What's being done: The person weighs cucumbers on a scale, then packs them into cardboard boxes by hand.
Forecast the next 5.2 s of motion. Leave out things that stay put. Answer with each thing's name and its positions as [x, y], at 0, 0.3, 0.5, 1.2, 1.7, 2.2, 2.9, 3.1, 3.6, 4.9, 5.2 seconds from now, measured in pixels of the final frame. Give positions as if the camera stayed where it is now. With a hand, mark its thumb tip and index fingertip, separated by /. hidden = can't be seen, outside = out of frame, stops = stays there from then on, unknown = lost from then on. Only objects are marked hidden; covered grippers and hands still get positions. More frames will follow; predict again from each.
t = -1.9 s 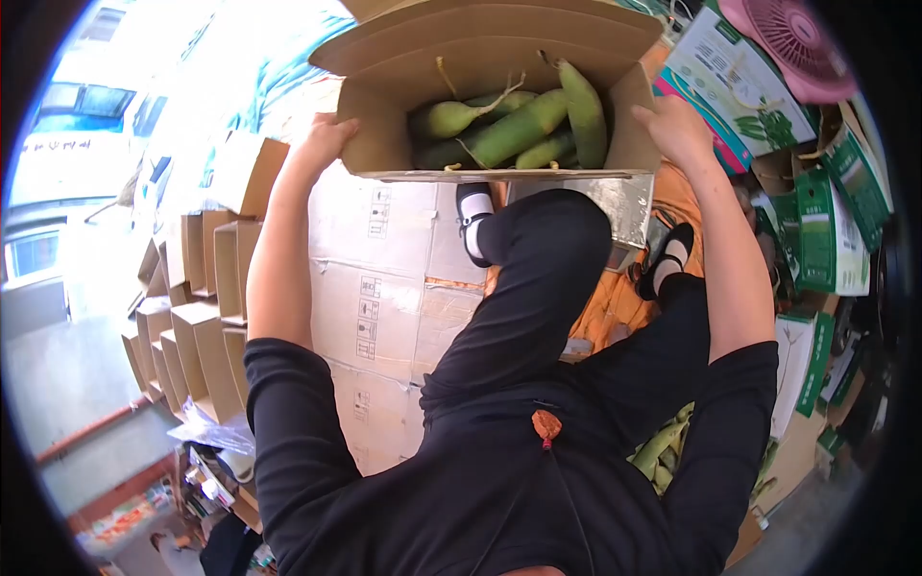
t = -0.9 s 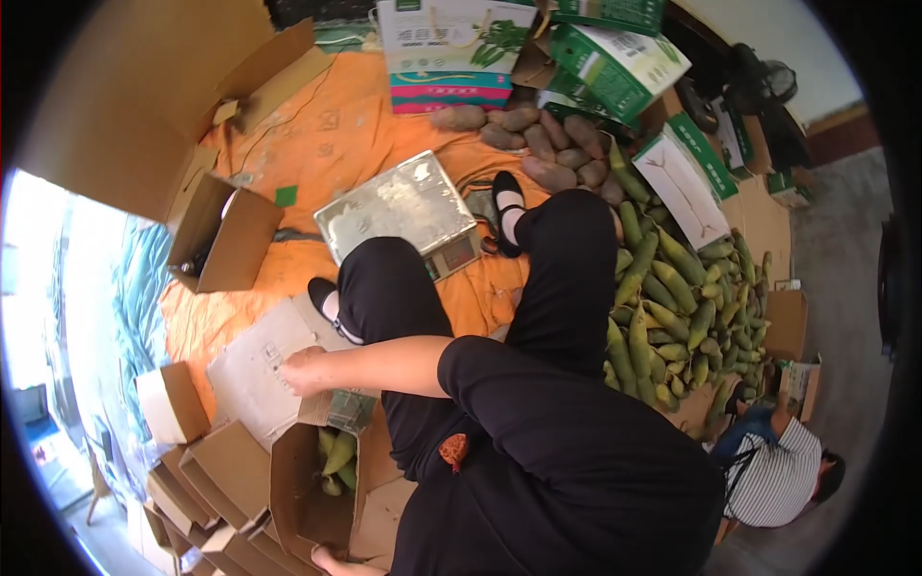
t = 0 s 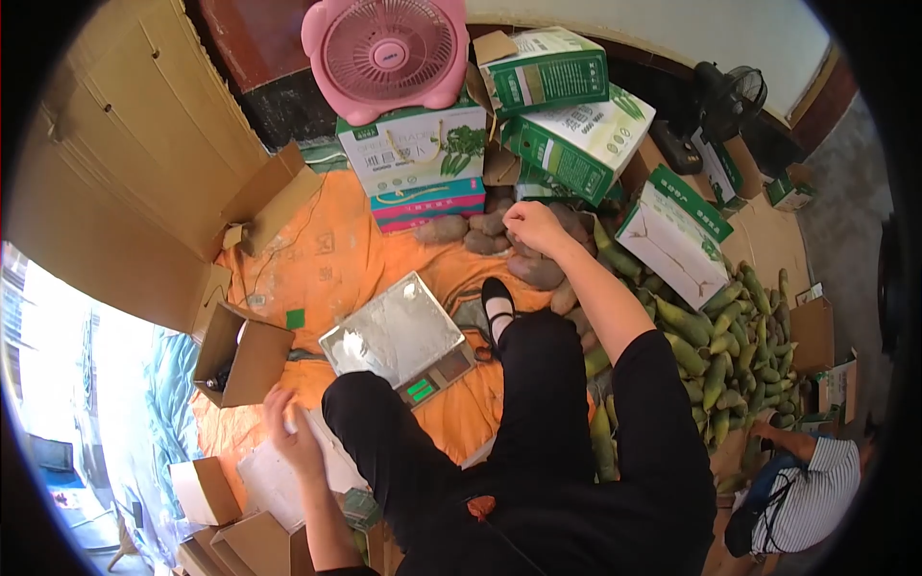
green and white gift box with rope handles: [545, 72] [545, 72] [542, 68] [561, 68] [586, 72] [628, 106] [393, 312] [380, 322] [391, 339] [395, 328] [398, 330]
left hand: [296, 406]/[291, 393] [401, 344]/[407, 328] [391, 344]/[393, 326] [380, 345]/[381, 329] [379, 359]/[382, 348] [354, 374]/[357, 363] [363, 384]/[351, 347] [337, 378]/[330, 355] [282, 365]/[284, 358] [366, 396]/[356, 363] [367, 389]/[363, 381]
right hand: [510, 223]/[508, 224] [512, 146]/[509, 140] [489, 114]/[486, 111] [552, 83]/[554, 81] [653, 95]/[651, 88] outside/[648, 5] [359, 280]/[374, 265] [353, 350]/[360, 342] [419, 390]/[402, 357] [507, 286]/[499, 275] [532, 354]/[530, 351]

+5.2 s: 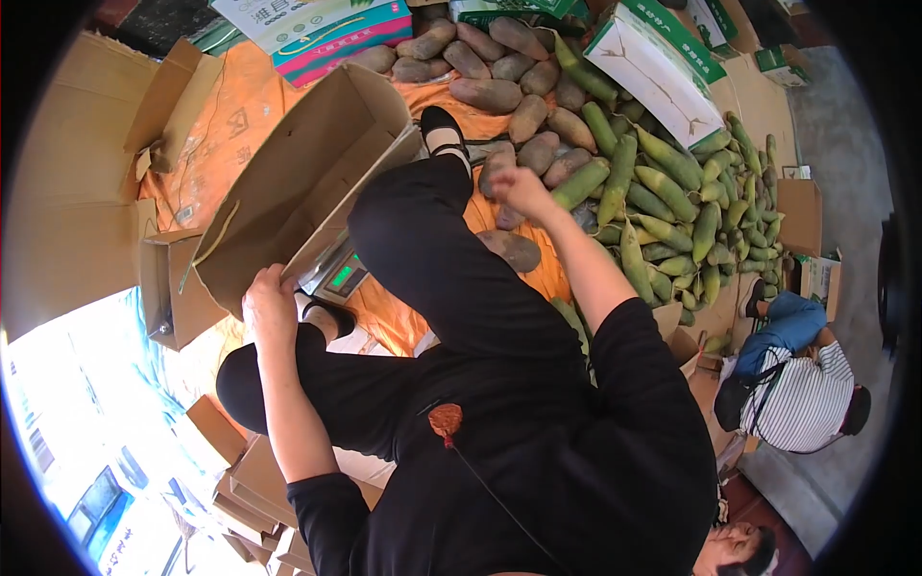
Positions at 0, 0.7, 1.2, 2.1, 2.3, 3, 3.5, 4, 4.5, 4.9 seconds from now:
green and white gift box with rope handles: [305, 194] [313, 188] [301, 191] [298, 200] [299, 196] [303, 195] [308, 189] [302, 192] [295, 201] [289, 208]
long green cucumber-like vegetable: [579, 184] [574, 191] [553, 166] [278, 220] [297, 228] [319, 211] stops
long green cucumber-like vegetable: [619, 176] [619, 176] [619, 176] [619, 176] [619, 176] [583, 159] [557, 148] [548, 151] [517, 106] [374, 155]
right hand: [492, 191]/[488, 187] [554, 191]/[571, 199] [536, 181]/[554, 170] [303, 229]/[294, 202] [302, 247]/[289, 221] [379, 81]/[372, 72] [563, 189]/[581, 191] [533, 165]/[542, 168] [541, 154]/[537, 135] [398, 166]/[378, 115]

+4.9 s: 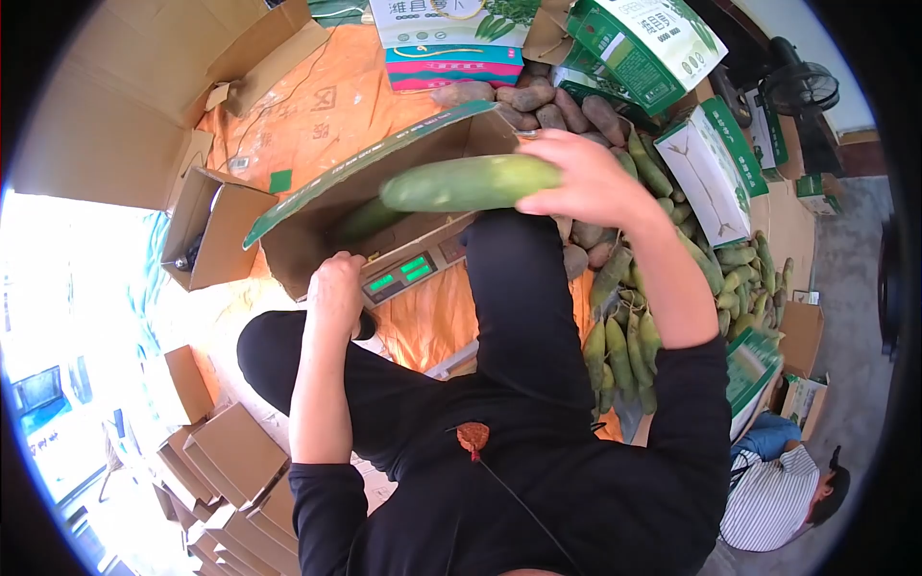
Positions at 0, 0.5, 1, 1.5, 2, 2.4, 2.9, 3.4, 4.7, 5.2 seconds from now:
green and white gift box with rope handles: [386, 199] [383, 201] [399, 197] [406, 196] [410, 191] [399, 195] [394, 194] [390, 198] [408, 195] [400, 196]
long green cucumber-like vegetable: [473, 183] [430, 221] stops
long green cucumber-like vegetable: [609, 276] [609, 276] [609, 276] [609, 276] [608, 270] [599, 254] [631, 131] [454, 176] [462, 179] [462, 179]
right hand: [530, 205]/[523, 155] [441, 174]/[430, 157] [597, 194]/[596, 184] [612, 269]/[625, 266] [604, 263]/[626, 259] [589, 263]/[605, 248] [682, 152]/[691, 112] [479, 153]/[488, 124] [640, 323]/[640, 319] [650, 295]/[646, 299]

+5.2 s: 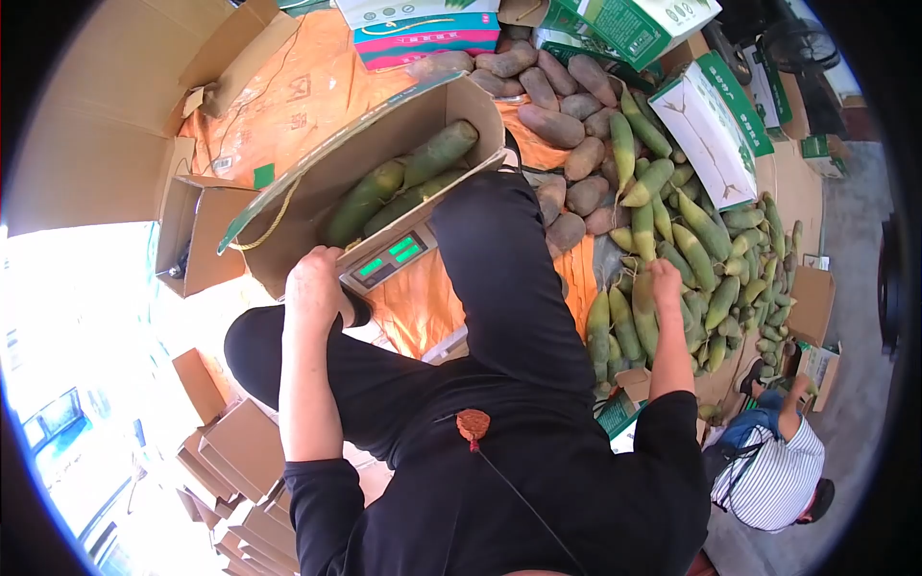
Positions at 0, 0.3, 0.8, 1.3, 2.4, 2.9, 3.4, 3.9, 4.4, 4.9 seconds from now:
green and white gift box with rope handles: [367, 180] [364, 179] [358, 183] [361, 190] [376, 178] [376, 176] [360, 178] [356, 183] [348, 190] [357, 166]
long green cucumber-like vegetable: [647, 310] [640, 195] [497, 127] [335, 205] stops
long green cucumber-like vegetable: hidden hidden hidden hidden [645, 308] [661, 296] [645, 298] [652, 268] [506, 142] [368, 176]
left hand: [331, 271]/[337, 261] [332, 270]/[338, 262] [331, 266]/[335, 264] [336, 266]/[339, 254] [348, 267]/[347, 253] stops
right hand: [653, 263]/[649, 267] [697, 199]/[679, 201] [525, 59]/[487, 73] [305, 141]/[303, 121] [659, 301]/[672, 289] [658, 318]/[678, 315] [656, 311]/[643, 317] [668, 304]/[655, 304] [557, 158]/[564, 97] [330, 207]/[333, 193]

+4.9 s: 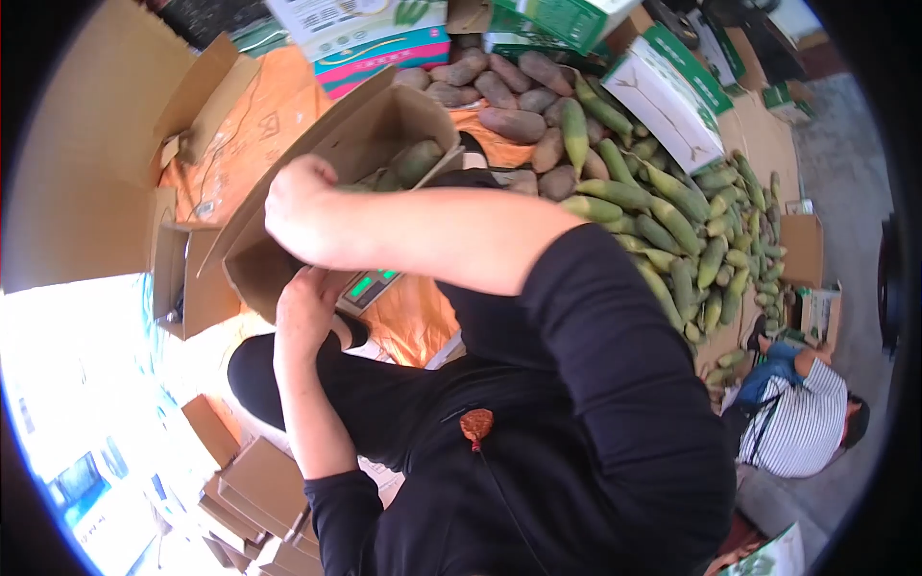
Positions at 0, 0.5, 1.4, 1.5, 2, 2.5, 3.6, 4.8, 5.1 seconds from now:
green and white gift box with rope handles: [331, 184] [340, 187] [329, 182] [327, 185] [321, 190] [317, 194] [345, 191] [328, 203] [321, 199]
long green cucumber-like vegetable: [343, 194] [351, 239] [351, 239] [351, 239] [351, 239] [351, 239] hidden hidden hidden
long green cucumber-like vegetable: [614, 194] [614, 194] [614, 194] [608, 192] [599, 156] [363, 183] [362, 199] stops
long green cucumber-like vegetable: hidden hidden hidden hidden hidden hidden [639, 295] [604, 249] [543, 134]
left hand: [334, 285]/[329, 269] [334, 280]/[326, 256] [342, 273]/[328, 261] [340, 276]/[327, 264] [336, 285]/[323, 268] [337, 285]/[324, 270] [340, 264]/[326, 250] [335, 267]/[318, 254] [335, 274]/[318, 262]
right hand: [311, 224]/[312, 211] [490, 151]/[489, 146] [553, 218]/[557, 214] [565, 207]/[567, 205] [656, 141]/[647, 151] [448, 89]/[428, 85] [613, 307]/[614, 308] [625, 272]/[621, 270] [603, 173]/[590, 149]

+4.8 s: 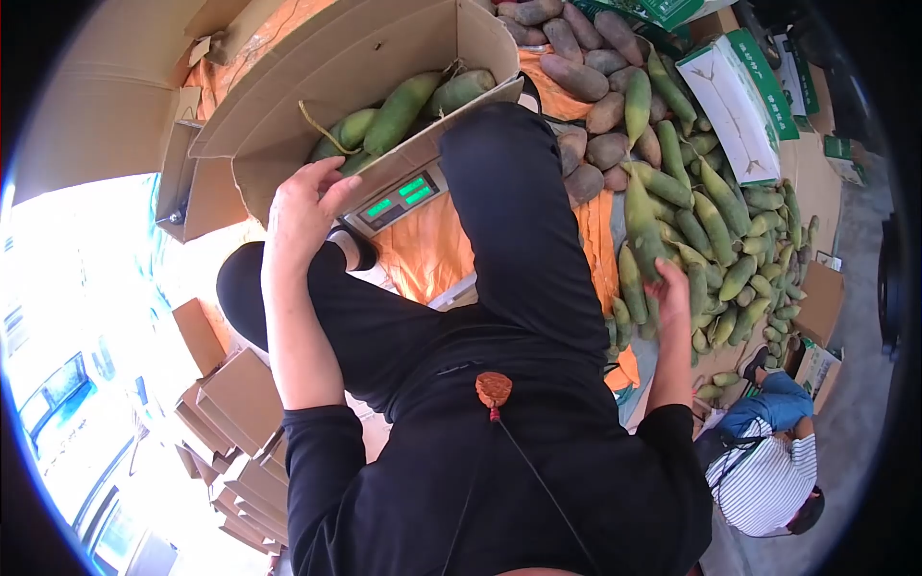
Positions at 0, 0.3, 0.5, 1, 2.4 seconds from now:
long green cucumber-like vegetable: [644, 230] [621, 89] [494, 51] [388, 88] [388, 88]
left hand: [354, 180]/[338, 163] [353, 187]/[337, 172] [351, 187]/[335, 174] [347, 183]/[334, 170] [308, 158]/[298, 145]
right hand: [660, 260]/[655, 257] [676, 151]/[665, 122] [578, 64]/[558, 44] [591, 111]/[584, 105] [585, 233]/[583, 232]

